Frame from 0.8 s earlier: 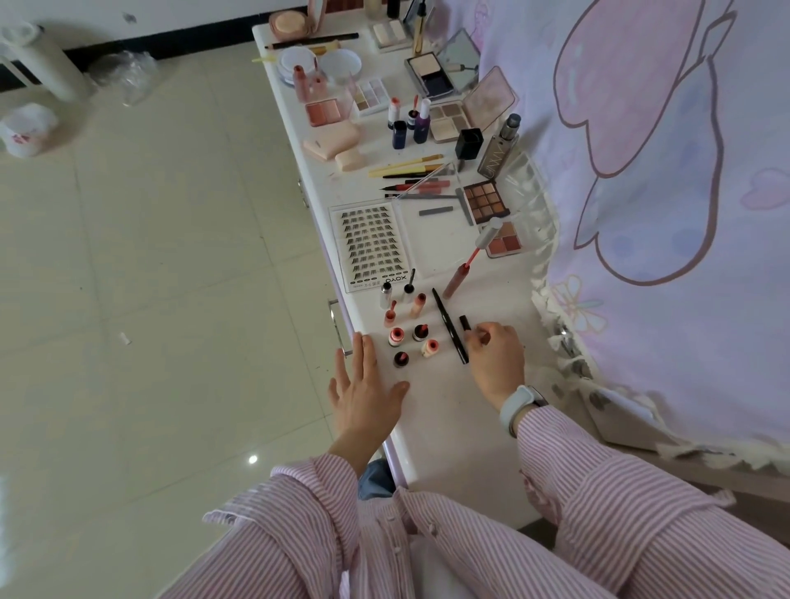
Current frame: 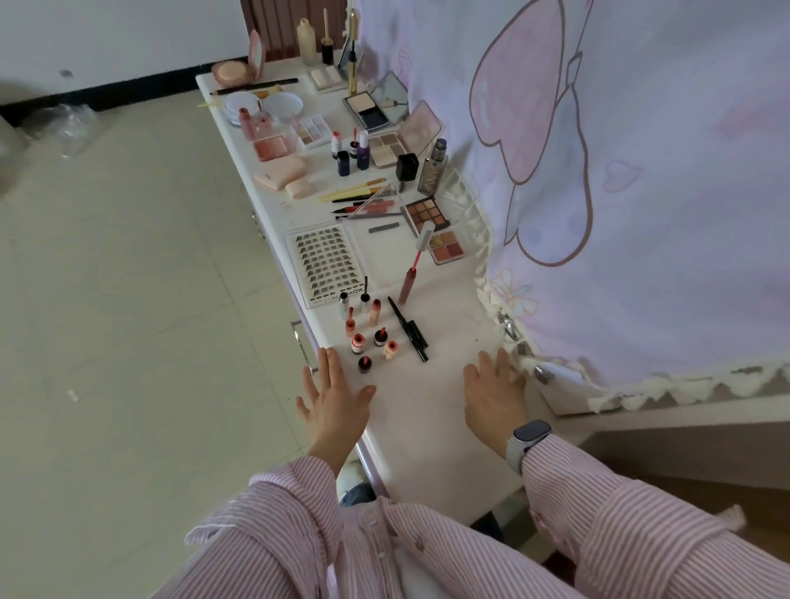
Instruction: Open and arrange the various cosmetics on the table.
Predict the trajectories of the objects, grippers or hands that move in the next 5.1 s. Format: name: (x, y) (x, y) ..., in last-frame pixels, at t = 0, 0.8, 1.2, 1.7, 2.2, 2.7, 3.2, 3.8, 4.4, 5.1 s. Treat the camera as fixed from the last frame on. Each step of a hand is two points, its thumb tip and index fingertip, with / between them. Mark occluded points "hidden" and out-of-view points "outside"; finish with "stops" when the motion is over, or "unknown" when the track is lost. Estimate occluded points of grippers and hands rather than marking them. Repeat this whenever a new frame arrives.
white oval cosmetic bottle: hidden (420, 435) (379, 422) (388, 435) (358, 394) (381, 383) stops
shiny rose-gold bottle cap: hidden hidden (411, 413) (425, 423) (437, 398) (422, 381) stops
small clear square compact: hidden (509, 415) (509, 415) (509, 415) (509, 415) (509, 415) (483, 417) (452, 418) (398, 463) (386, 497)
left hand: (367, 382)/(322, 347) (438, 447)/(411, 406) (367, 378)/(370, 414) (388, 396)/(392, 424) (375, 408)/(358, 384) (391, 395)/(368, 374) (391, 419)/(348, 374) (368, 423)/(344, 401) (391, 469)/(387, 425) (364, 473)/(393, 482)
right hand: (486, 397)/(476, 375) (442, 406)/(435, 432) (415, 416)/(410, 409) (414, 428)/(414, 415) (428, 398)/(435, 380) (414, 379)/(417, 380) (485, 417)/(481, 389) (437, 422)/(444, 390) (402, 483)/(391, 443) (400, 494)/(388, 484)

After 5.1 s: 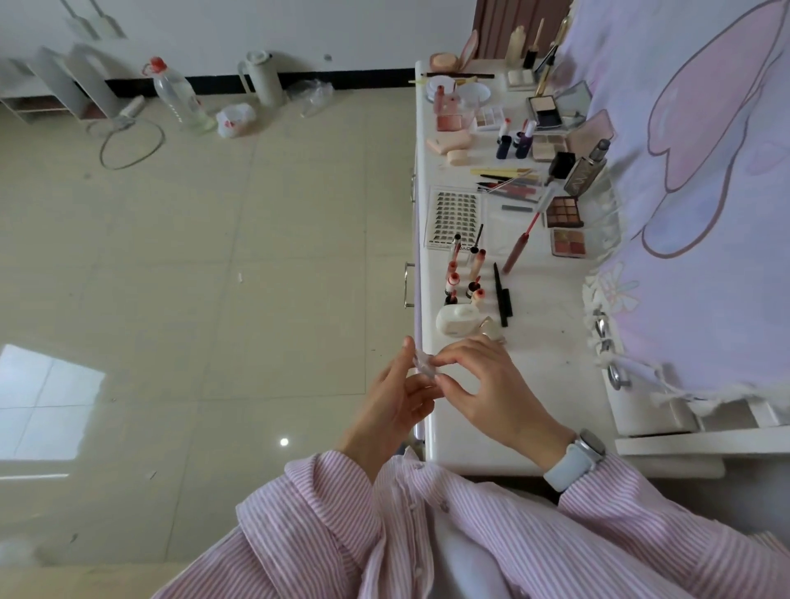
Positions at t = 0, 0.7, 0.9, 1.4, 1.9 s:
small clear square compact: (425, 366) (452, 373) (466, 367) stops
left hand: (416, 339)/(434, 365) (438, 355)/(449, 370) (439, 361)/(446, 365) (456, 394)/(439, 348) (454, 385)/(434, 344)
right hand: (436, 374)/(429, 362) (489, 360)/(481, 356) (501, 366)/(498, 375) (499, 361)/(494, 358) (502, 358)/(507, 353)

